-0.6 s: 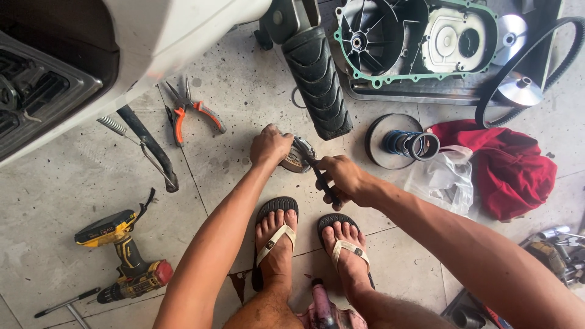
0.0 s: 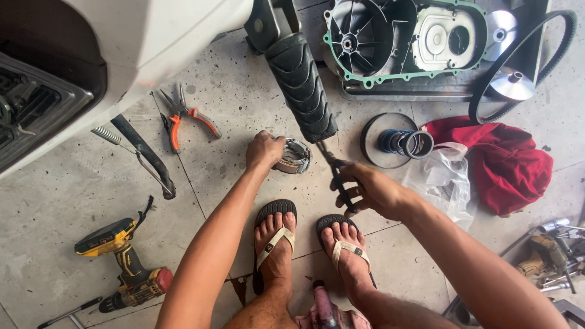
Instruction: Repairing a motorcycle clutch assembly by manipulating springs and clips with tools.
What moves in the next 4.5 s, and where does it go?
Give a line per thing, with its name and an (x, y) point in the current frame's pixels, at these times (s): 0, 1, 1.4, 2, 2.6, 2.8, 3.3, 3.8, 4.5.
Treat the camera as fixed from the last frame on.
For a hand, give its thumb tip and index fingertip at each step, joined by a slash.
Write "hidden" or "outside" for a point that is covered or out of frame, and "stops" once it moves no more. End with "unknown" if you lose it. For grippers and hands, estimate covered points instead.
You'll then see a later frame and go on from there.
round metal clutch shoe assembly: (292, 156) (347, 258) hidden hidden outside outside outside outside outside
black-handled pliers: (336, 175) (367, 228) (367, 228) hidden hidden hidden hidden hidden hidden
left hand: (283, 141)/(275, 143) (304, 215)/(317, 221) unknown
right hand: (341, 168)/(330, 170) (400, 221)/(376, 195) unknown

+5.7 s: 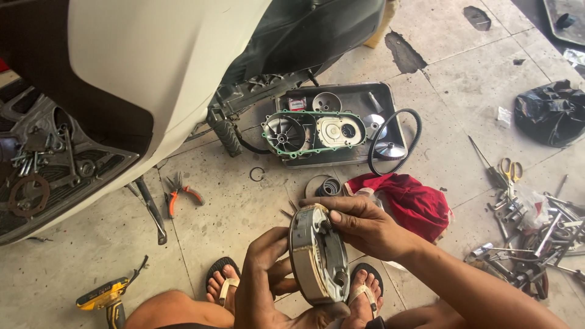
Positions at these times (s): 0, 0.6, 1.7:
round metal clutch shoe assembly: (318, 254) (319, 233) (293, 259)
left hand: (355, 307)/(286, 234) (308, 284)/(286, 215) (260, 239)/(274, 193)
right hand: (333, 217)/(306, 204) (349, 215)/(327, 190) (300, 314)/(300, 236)

